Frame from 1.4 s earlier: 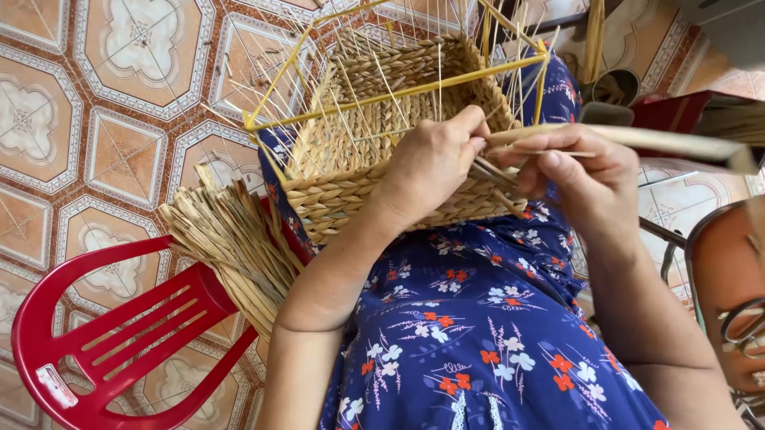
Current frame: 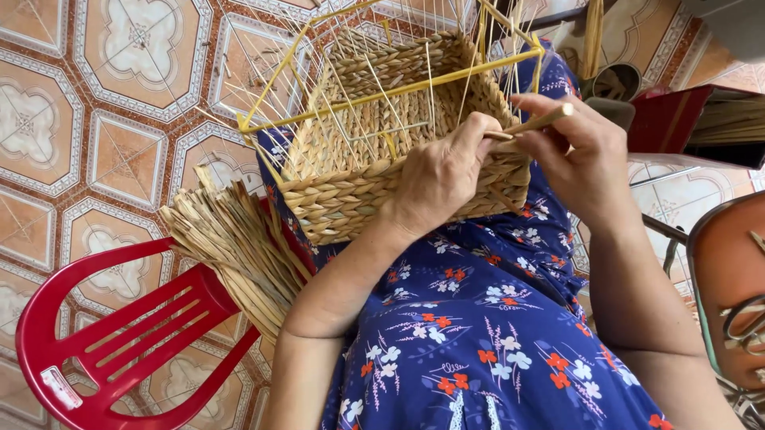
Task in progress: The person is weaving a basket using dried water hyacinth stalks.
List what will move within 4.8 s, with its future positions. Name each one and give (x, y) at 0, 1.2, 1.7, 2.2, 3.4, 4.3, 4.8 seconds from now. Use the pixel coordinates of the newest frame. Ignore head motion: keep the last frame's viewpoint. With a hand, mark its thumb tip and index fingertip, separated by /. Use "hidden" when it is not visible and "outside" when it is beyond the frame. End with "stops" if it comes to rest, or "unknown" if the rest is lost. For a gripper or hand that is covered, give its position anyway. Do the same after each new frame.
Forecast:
woven basket with yellow frame: (397, 134) (430, 146) (437, 131) (437, 131) (397, 138) (388, 140) (391, 138)
long dried water hyacinth stalk: hidden hidden hidden (226, 234) (544, 166) (571, 160) (541, 159)
left hand: (494, 138)/(489, 133) (268, 196)/(268, 183) (281, 225)/(272, 226) (224, 217)/(231, 203) (504, 154)/(505, 138) (494, 143)/(485, 137) (504, 144)/(505, 122)
right hand: (522, 134)/(521, 104) (621, 127)/(615, 112) (658, 124)/(646, 130) unknown

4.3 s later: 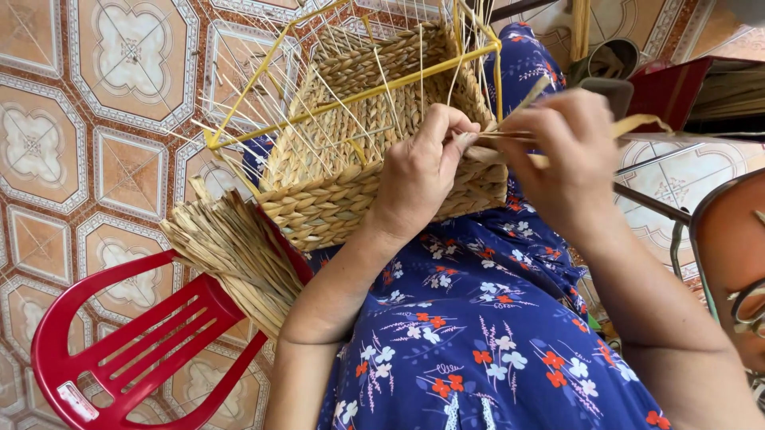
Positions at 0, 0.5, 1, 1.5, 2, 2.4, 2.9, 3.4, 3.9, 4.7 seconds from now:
woven basket with yellow frame: (377, 134) (380, 131) (377, 131) (372, 137) (371, 138) (373, 141) (377, 135) (376, 135) (380, 133) (348, 122)
long dried water hyacinth stalk: (556, 143) (525, 144) (502, 49) (473, 39) (430, 20) (397, 9) (447, 53) (605, 86) (647, 141) (515, 38)
left hand: (475, 131)/(464, 126) (487, 131)/(485, 108) (500, 156)/(489, 147) (502, 166)/(488, 156) (492, 125)/(481, 125) (491, 132)/(489, 107) (483, 137)/(481, 118) (481, 145)/(485, 125) (483, 128)/(495, 108) (412, 67)/(410, 74)
right hand: (499, 143)/(514, 135) (542, 171)/(550, 154) (509, 103)/(510, 89) (490, 103)/(503, 77) (509, 98)/(505, 76) (522, 100)/(507, 98) (528, 117)/(525, 103) (653, 100)/(619, 114) (533, 159)/(529, 109) (509, 144)/(503, 126)

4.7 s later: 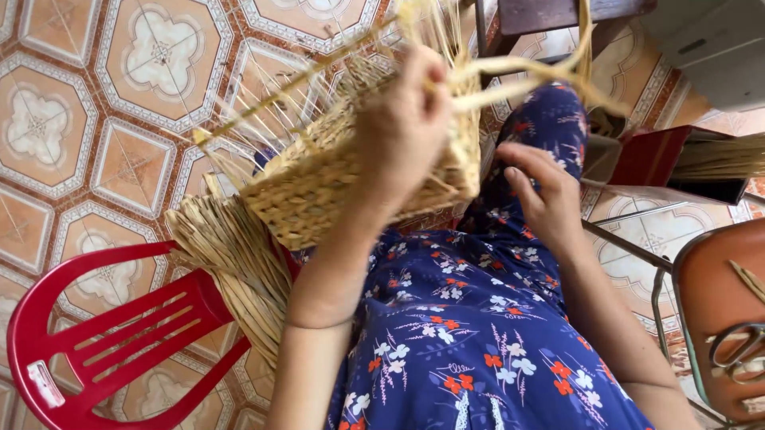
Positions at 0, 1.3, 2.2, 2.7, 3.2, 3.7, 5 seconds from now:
woven basket with yellow frame: (365, 134) (431, 138) (434, 141) (432, 145) (442, 133) (434, 135) (430, 131)
long dried water hyacinth stalk: (538, 69) (404, 195) (438, 119) (396, 202) (453, 169) (465, 167) (432, 176)
left hand: (443, 84)/(442, 89) (306, 160)/(303, 151) (309, 155)/(306, 152) (307, 157)/(308, 155) (319, 152)/(323, 154) (298, 141)/(306, 142) (325, 144)/(331, 144)
right hand: (516, 168)/(513, 151) (560, 166)/(576, 142) (334, 160)/(324, 139) (319, 151)/(316, 152) (335, 171)/(328, 141) (367, 173)/(345, 160) (387, 152)/(401, 143)

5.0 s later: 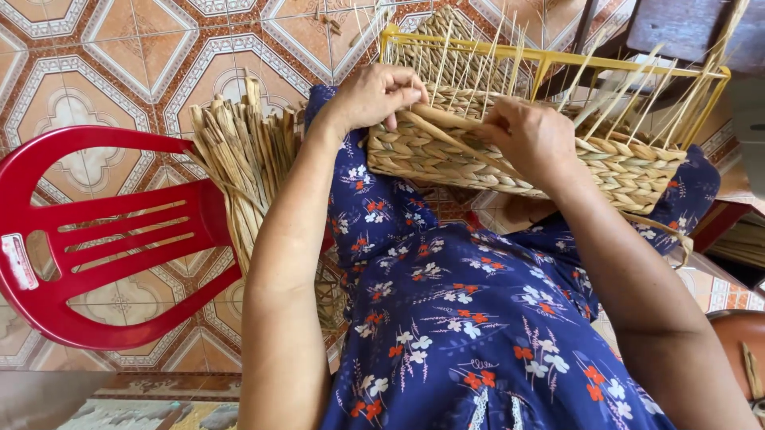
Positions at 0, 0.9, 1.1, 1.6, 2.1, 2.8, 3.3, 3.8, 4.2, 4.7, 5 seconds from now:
long dried water hyacinth stalk: (514, 171) (527, 52) (557, 35) (482, 107) (496, 128) (487, 123) (470, 112) (495, 159) (490, 166) (548, 56) (547, 94)
left hand: (416, 95)/(421, 97) (430, 97)/(425, 96) (425, 94)/(420, 93) (430, 102)/(432, 103) (416, 80)/(417, 80) (449, 107)/(442, 110) (443, 98)/(443, 99) (450, 95)/(451, 96) (449, 94)/(435, 86) (463, 102)/(456, 106) (454, 101)/(454, 100)
right hand: (480, 129)/(496, 126) (467, 108)/(467, 103) (455, 99)/(458, 95) (472, 116)/(474, 97) (488, 136)/(497, 126) (519, 109)/(514, 97) (448, 113)/(452, 110) (505, 129)/(517, 125) (486, 173)/(496, 161) (573, 100)/(571, 87) (485, 101)/(482, 95)

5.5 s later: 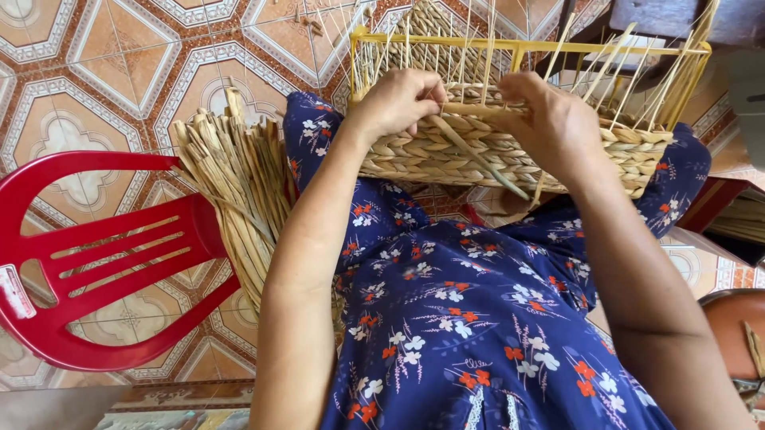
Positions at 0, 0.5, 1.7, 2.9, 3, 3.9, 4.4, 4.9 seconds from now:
long dried water hyacinth stalk: (502, 113) (514, 125) (501, 137) (587, 56) (560, 95) (526, 135) (530, 129) (602, 134)
left hand: (438, 106)/(439, 106) (422, 79)/(421, 81) (456, 104)/(456, 104) (466, 103)/(463, 103) (464, 103)/(464, 102) (483, 93)/(486, 97) (491, 116)/(496, 90) (486, 94)/(479, 98)
right hand: (495, 112)/(502, 86) (509, 135)/(524, 123) (512, 104)/(515, 79) (501, 113)/(496, 101) (498, 93)/(493, 80) (535, 142)/(545, 136) (537, 119)/(528, 117) (524, 84)/(519, 73)

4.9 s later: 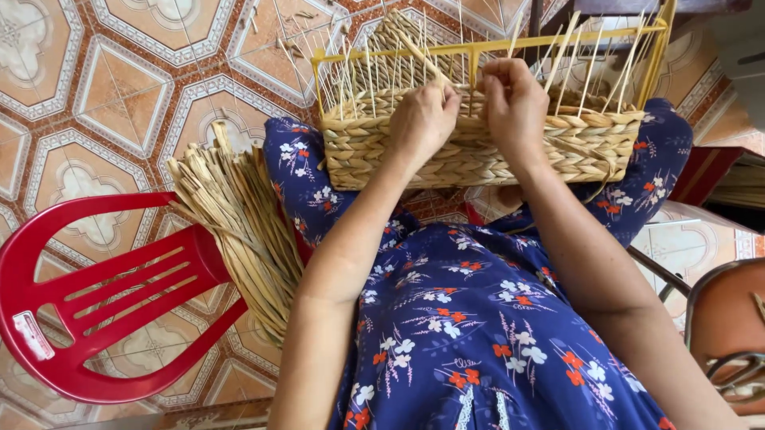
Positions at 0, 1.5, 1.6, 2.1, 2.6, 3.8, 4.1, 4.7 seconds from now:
long dried water hyacinth stalk: (574, 122) (553, 128) (598, 70) (542, 24) (558, 118) (522, 127) (529, 127) (518, 135)
left hand: (455, 97)/(449, 101) (486, 110)/(485, 107) (482, 105)/(478, 108) (476, 103)/(478, 103) (494, 110)/(501, 109) (500, 106)/(502, 108) (520, 112)/(522, 98) (487, 121)/(490, 103)
right hand: (490, 82)/(483, 72) (597, 135)/(571, 147) (623, 76)/(586, 98) (505, 100)/(502, 101) (575, 123)/(587, 111) (520, 108)/(527, 98) (542, 110)/(564, 94) (546, 133)/(553, 129)

